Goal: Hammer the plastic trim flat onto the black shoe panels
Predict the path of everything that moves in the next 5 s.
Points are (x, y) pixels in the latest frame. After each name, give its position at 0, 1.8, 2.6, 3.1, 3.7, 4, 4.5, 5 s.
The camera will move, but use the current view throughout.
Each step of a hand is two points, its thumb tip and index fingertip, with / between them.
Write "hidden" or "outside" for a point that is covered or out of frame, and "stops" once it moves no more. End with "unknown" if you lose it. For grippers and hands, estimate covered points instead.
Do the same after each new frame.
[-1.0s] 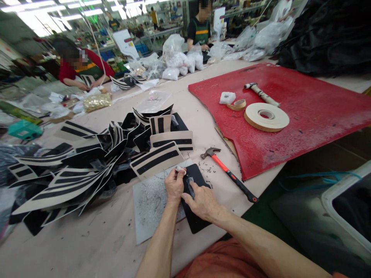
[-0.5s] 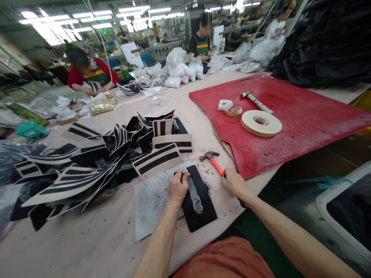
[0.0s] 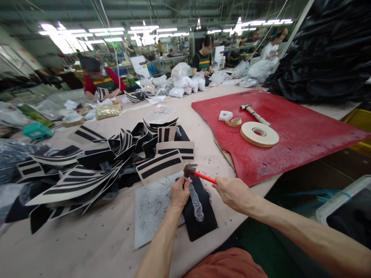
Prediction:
claw hammer with orange and black handle: (217, 182) (226, 182) (226, 182) (226, 182) (226, 182) (226, 182) (226, 182) (225, 186)
small white-wrapped punch tool: (187, 180) hidden (159, 197) (168, 190) (172, 181) (178, 177) (180, 176) (181, 176)
black and beige striped panel with plastic trim: (198, 207) outside hidden hidden hidden hidden hidden hidden
black and beige striped panel with plastic trim: (160, 167) (160, 167) (165, 154) (194, 199) (195, 203) (195, 204) stops
right hand: (215, 180)/(220, 183) (134, 214)/(125, 207) (177, 150)/(178, 154) (197, 237)/(197, 225) (186, 191)/(191, 190) (186, 192)/(190, 191) (187, 194)/(190, 191) (223, 184)/(223, 183)

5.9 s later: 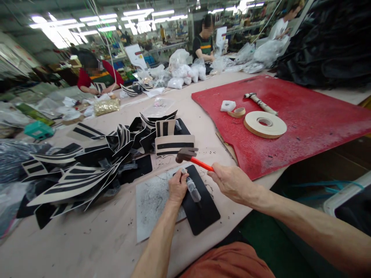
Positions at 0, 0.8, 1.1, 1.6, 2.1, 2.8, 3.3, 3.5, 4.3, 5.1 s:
claw hammer with orange and black handle: (214, 171) (213, 173) (224, 171) (228, 174) (228, 174) (228, 174) (228, 174) (228, 174) (222, 167) (227, 174)
small white-wrapped punch tool: (183, 171) (185, 173) (185, 172) (173, 171) (160, 172) (179, 169) (185, 168) (185, 168) (190, 169) (190, 171)
left hand: (186, 174)/(187, 173) (186, 174)/(188, 175) (186, 174)/(188, 174) (174, 167)/(175, 170) (161, 171)/(163, 171) (181, 169)/(182, 169) (187, 169)/(189, 168) (187, 169)/(189, 168) (192, 172)/(194, 173) (192, 172)/(194, 172)
right hand: (209, 174)/(213, 175) (211, 169)/(216, 171) (220, 170)/(223, 174) (196, 191)/(190, 191) (199, 188)/(198, 182) (191, 190)/(193, 185) (191, 191)/(193, 186) (192, 191)/(195, 180) (216, 169)/(220, 173) (224, 173)/(228, 177)

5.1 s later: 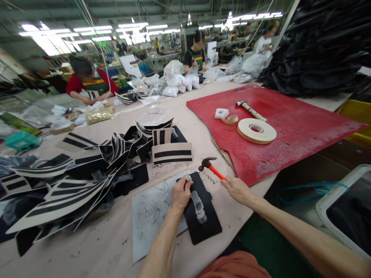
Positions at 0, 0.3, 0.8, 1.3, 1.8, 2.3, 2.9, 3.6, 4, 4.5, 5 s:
claw hammer with orange and black handle: (224, 180) (227, 183) (227, 183) (227, 183) (227, 183) (227, 183) (227, 183) (227, 183) (227, 183) (224, 189) (228, 154)
small white-wrapped punch tool: (188, 179) (190, 179) (182, 185) (174, 192) (166, 198) (166, 199) (165, 199) (177, 179) (179, 179) (183, 181) (182, 178)
black and beige striped panel with plastic trim: (172, 154) (172, 154) (172, 154) (172, 154) (173, 153) (192, 186) (195, 199) (195, 208) stops
right hand: (222, 180)/(225, 184) (202, 196)/(194, 190) unknown

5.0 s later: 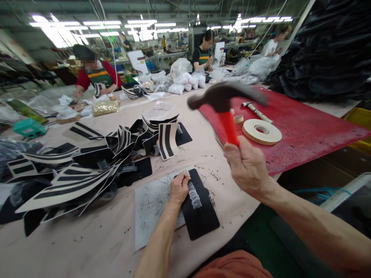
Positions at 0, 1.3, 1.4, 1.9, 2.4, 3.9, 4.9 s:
claw hammer with orange and black handle: (237, 151) (229, 183) (229, 183) (229, 183) (229, 183) (224, 177) (229, 179)
small white-wrapped punch tool: (187, 175) (150, 177) (154, 178) (183, 173) (185, 174) (190, 175) (160, 194)
black and beige striped panel with plastic trim: (198, 204) (181, 191) (190, 191) (201, 206) (201, 206) (201, 205) (175, 167)
left hand: (188, 178)/(191, 177) (153, 174)/(154, 176) (156, 176)/(156, 177) (185, 173)/(185, 173) (187, 175)/(188, 175) (192, 179)/(193, 181) (165, 191)/(167, 193)
right hand: (219, 156)/(221, 161) (195, 185)/(191, 179) (193, 187)/(192, 177) (190, 198)/(194, 184) (190, 199)/(194, 189) (219, 181)/(222, 183) (190, 156)/(188, 160)

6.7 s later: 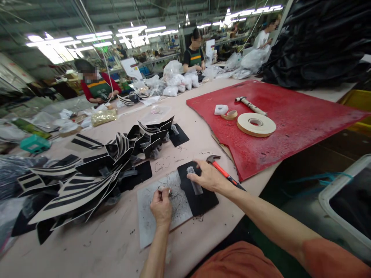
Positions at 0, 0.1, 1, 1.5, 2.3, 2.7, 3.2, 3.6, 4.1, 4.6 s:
claw hammer with orange and black handle: (228, 177) (228, 177) (228, 177) (226, 174) (218, 159) (225, 174) (229, 175) stops
small white-wrapped punch tool: (164, 191) (164, 190) (183, 172) (188, 172) (189, 172) (189, 172) (189, 174) (165, 173) (174, 174) (183, 171)
black and beige striped panel with plastic trim: (198, 187) (198, 189) (200, 199) (202, 200) (202, 200) (202, 200) (203, 200) (196, 204) (198, 193) (200, 198)
left hand: (166, 189)/(168, 190) (166, 188)/(167, 189) (185, 171)/(187, 171) (189, 173)/(192, 172) (191, 175)/(193, 175) (191, 175)/(193, 176) (191, 175)/(192, 175) (167, 170)/(168, 172) (177, 174)/(178, 174) (185, 171)/(186, 171)
right hand: (192, 177)/(195, 165) (188, 177)/(191, 172) (191, 188)/(194, 185) (215, 177)/(216, 171) (214, 162)/(218, 165) (219, 178)/(223, 182) (205, 190)/(195, 183) (198, 187)/(192, 185) (196, 191)/(195, 183) (195, 191)/(198, 192)

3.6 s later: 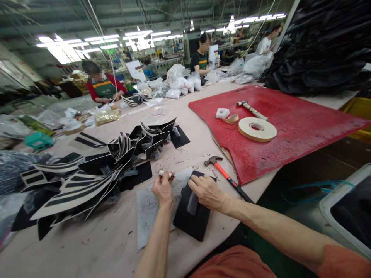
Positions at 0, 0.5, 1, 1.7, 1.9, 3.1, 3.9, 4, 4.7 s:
claw hammer with orange and black handle: (229, 178) (229, 178) (229, 178) (227, 179) (225, 183) (220, 179) (222, 183) stops
small white-wrapped punch tool: (165, 174) (174, 175) (183, 172) (185, 173) (189, 174) (188, 175) (165, 196) stops
black and beige striped panel with plastic trim: (194, 205) (196, 195) (199, 200) (200, 201) (200, 201) (200, 201) (143, 180) outside hidden
left hand: (167, 171)/(168, 173) (177, 175)/(177, 175) (184, 172)/(186, 172) (187, 175)/(189, 174) (190, 176)/(192, 175) (190, 177)/(192, 175) (169, 195)/(171, 200) unknown
right hand: (197, 189)/(191, 186) (195, 193)/(194, 185) (194, 193)/(197, 194) (227, 181)/(226, 180) (218, 173)/(218, 180) (215, 180)/(216, 177) (161, 165)/(157, 168) (112, 219)/(105, 214) (150, 151)/(152, 153)

